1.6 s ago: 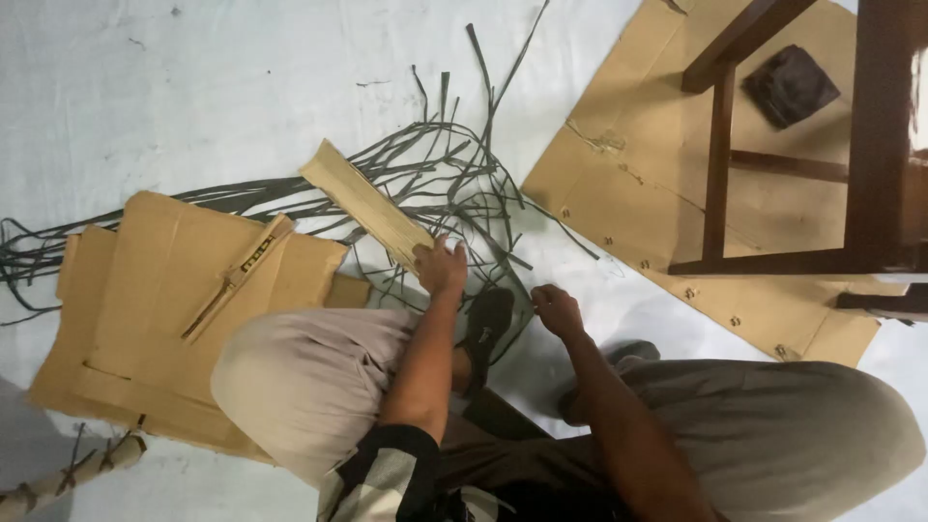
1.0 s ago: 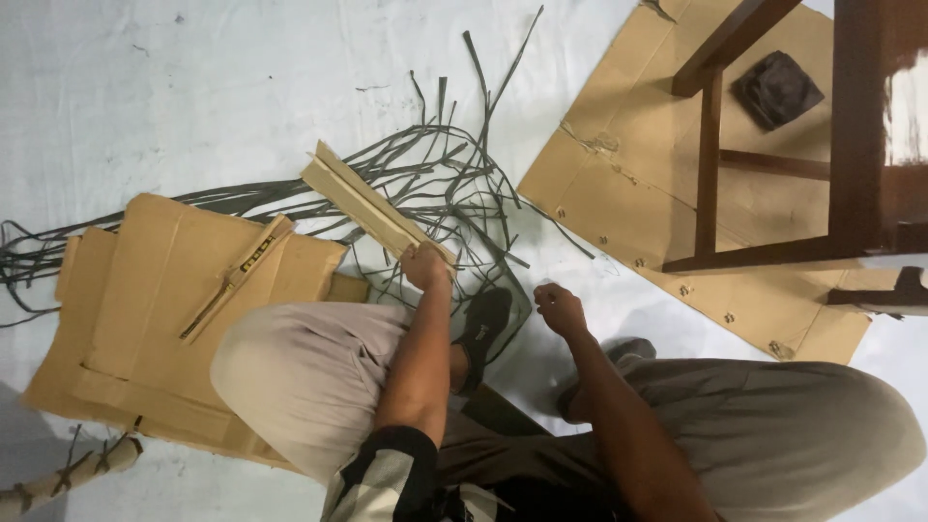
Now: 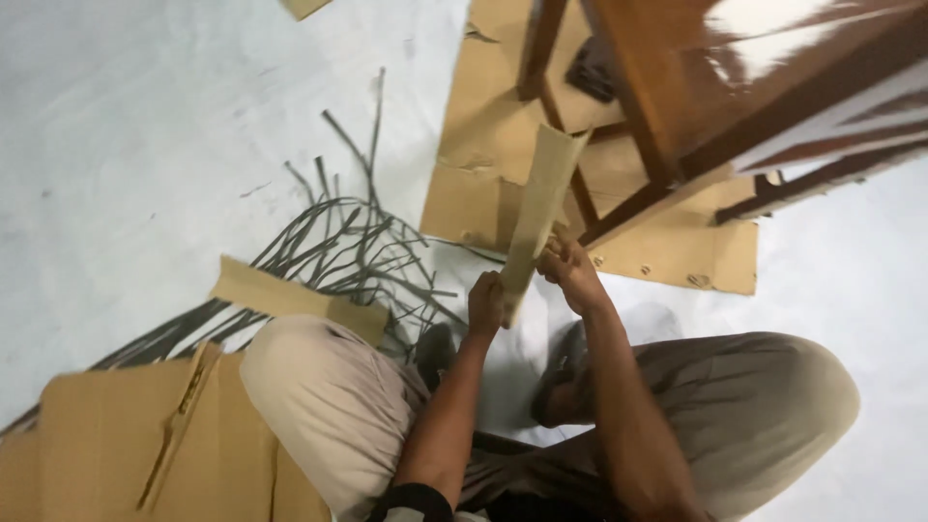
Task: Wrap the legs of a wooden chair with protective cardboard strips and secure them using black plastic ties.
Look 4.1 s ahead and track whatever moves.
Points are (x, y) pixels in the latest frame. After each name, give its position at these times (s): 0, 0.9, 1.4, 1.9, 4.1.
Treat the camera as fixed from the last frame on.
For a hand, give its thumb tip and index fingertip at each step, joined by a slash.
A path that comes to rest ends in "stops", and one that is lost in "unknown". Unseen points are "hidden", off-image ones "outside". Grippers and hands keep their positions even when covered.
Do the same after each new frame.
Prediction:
folded cardboard strip: (539, 218) (639, 222) (648, 219) (643, 217) (641, 202)
left hand: (499, 284)/(505, 284) (632, 232)/(622, 206) (636, 216)/(641, 195) (602, 234)/(601, 202) (539, 244)/(541, 256)
right hand: (542, 261)/(546, 219) (648, 241)/(687, 228) (639, 233)/(672, 213) (633, 237)/(689, 225) (552, 267)/(549, 271)

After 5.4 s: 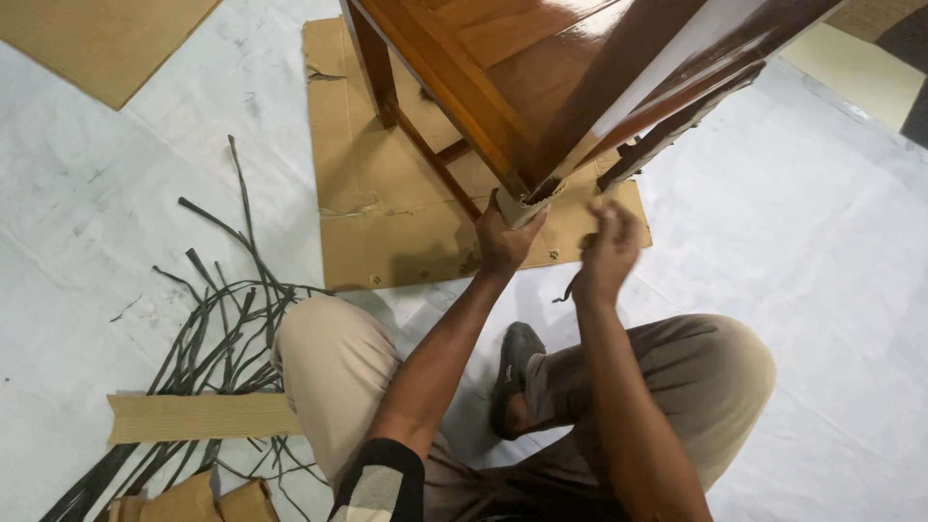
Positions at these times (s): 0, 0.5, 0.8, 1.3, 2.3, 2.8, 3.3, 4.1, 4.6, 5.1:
black plastic tie: (577, 276) (555, 265) (558, 263) (541, 229) (510, 233) (506, 236) (507, 239) (507, 237) (507, 237) (500, 243)
left hand: (557, 208)/(522, 194) (551, 223)/(523, 188) (525, 203)/(520, 178) (486, 195)/(492, 193) (481, 237)/(488, 243) (505, 244)/(508, 220) (511, 251)/(507, 261) (505, 260)/(509, 257) (496, 252)/(497, 250) (481, 224)/(502, 230)
right hand: (609, 208)/(610, 207) (523, 233)/(534, 193) (510, 229)/(524, 186) (501, 220)/(522, 192) (509, 223)/(542, 220) (509, 241)/(513, 241) (502, 258)/(503, 260) (510, 240)/(511, 245) stops

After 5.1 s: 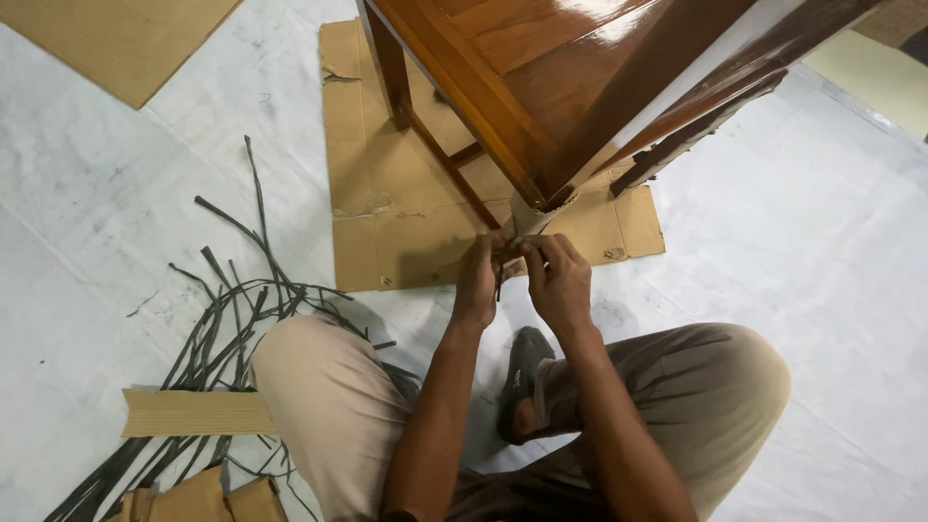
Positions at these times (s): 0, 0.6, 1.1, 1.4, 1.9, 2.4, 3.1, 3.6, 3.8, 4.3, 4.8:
black plastic tie: (512, 244) (518, 223) (524, 239) (524, 236) (520, 227) (521, 228) (511, 236) (519, 242) stops
left hand: (493, 225)/(513, 232) (522, 231)/(527, 229) (514, 262)/(506, 270) (485, 238)/(492, 253) (457, 201)/(462, 218) (459, 193)/(462, 206) (487, 229)/(492, 248) (518, 245)/(509, 248) (520, 246)/(511, 248) (519, 247)/(518, 248) (515, 250)/(503, 242)
right hand: (527, 244)/(524, 249) (534, 239)/(532, 240) (537, 254)/(532, 247) (540, 254)/(535, 241) (552, 239)/(546, 237) (554, 240)/(546, 236) (513, 256)/(512, 247) (516, 256)/(515, 260) (515, 259)/(516, 262) (522, 254)/(526, 248) (513, 262)/(509, 248)

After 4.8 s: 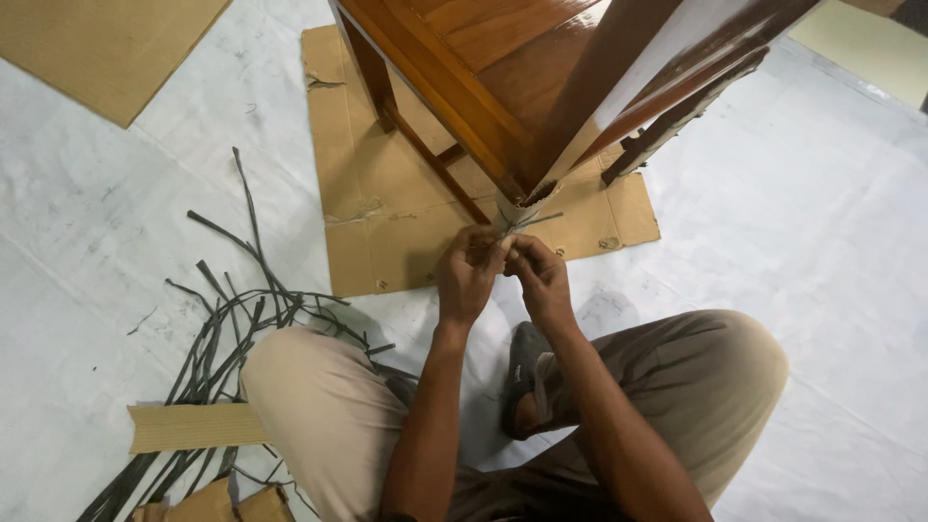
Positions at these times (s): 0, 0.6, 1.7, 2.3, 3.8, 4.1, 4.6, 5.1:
black plastic tie: (513, 226) (508, 230) (517, 223) (519, 208) stops
black plastic tie: hidden hidden hidden hidden (418, 299) (434, 306) (542, 273) (552, 277)
thin black plastic strand: hidden hidden hidden hidden hidden (410, 299) (428, 307) (420, 278)
left hand: (507, 240)/(496, 233) (491, 218)/(488, 214) (525, 236)/(502, 221) (443, 290)/(434, 287) (374, 263)/(366, 265) (377, 269)/(367, 265) (415, 271)/(393, 267) (498, 208)/(504, 178)
right hand: (507, 253)/(502, 239) (518, 251)/(519, 245) (510, 270)/(512, 275) (468, 326)/(473, 324) (438, 306)/(432, 309) (457, 302)/(457, 304) (546, 277)/(541, 282) (553, 192)/(554, 204)

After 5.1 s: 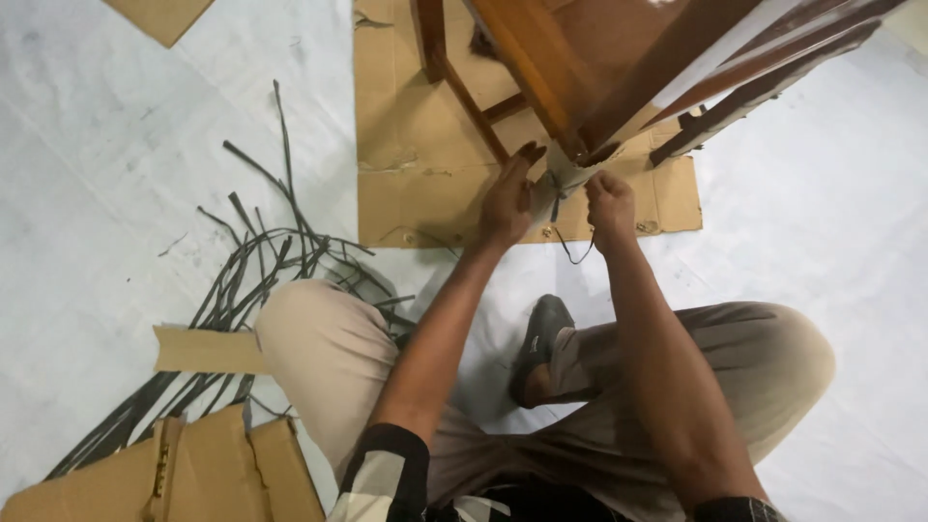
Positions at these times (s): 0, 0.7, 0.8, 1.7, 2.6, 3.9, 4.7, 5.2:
black plastic tie: (577, 261) (576, 210) (570, 211) (569, 203) (549, 211) (541, 223) stops
left hand: (530, 184)/(541, 153) (525, 211)/(526, 211) (529, 213)/(530, 214) (536, 220)/(535, 221) (545, 232)/(543, 231) (547, 236)/(543, 236) (523, 240)/(534, 231) (522, 240)/(534, 233)
right hand: (589, 174)/(588, 185) (586, 207)/(580, 219) (579, 216)/(573, 222) (575, 220)/(570, 223) (565, 224)/(559, 230) (542, 220)/(545, 220) (544, 226)/(538, 216) (541, 228)/(539, 215)

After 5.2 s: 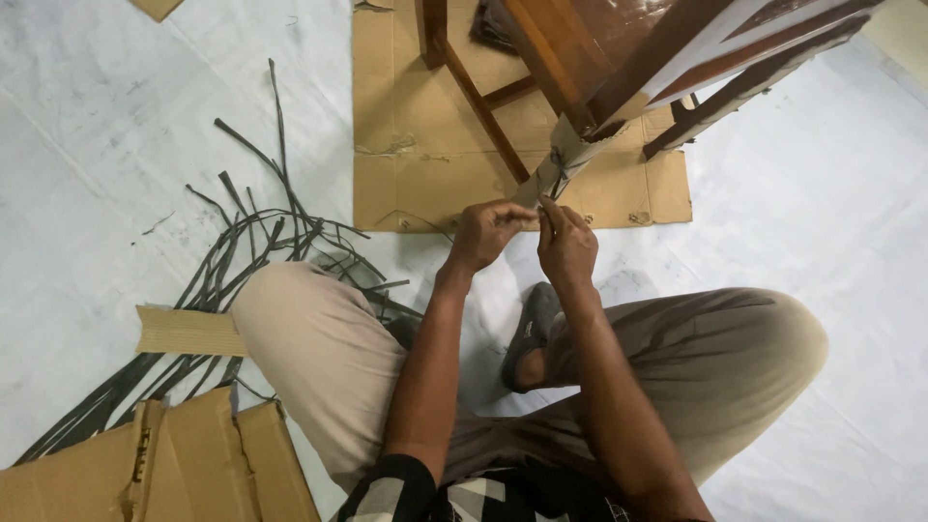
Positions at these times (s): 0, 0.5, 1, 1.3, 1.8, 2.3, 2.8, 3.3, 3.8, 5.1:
black plastic tie: (541, 204) (543, 199) (546, 195) (541, 196) (537, 204) (539, 205) (538, 200) (549, 189) stops
left hand: (523, 225)/(535, 218) (538, 201)/(539, 201) (544, 199)/(541, 198) (543, 204)/(540, 201) (535, 213)/(533, 210) (532, 209)/(529, 218) (525, 202)/(523, 210) (510, 185)/(510, 195) (517, 187)/(517, 185) (526, 184)/(533, 181)
right hand: (542, 214)/(540, 201) (544, 212)/(542, 211) (547, 209)/(555, 206) (548, 209)/(546, 207) (546, 217)/(542, 210) (550, 214)/(555, 217) (551, 211)/(557, 217) (576, 204)/(581, 210) (573, 206)/(578, 211) (567, 197)/(555, 198)

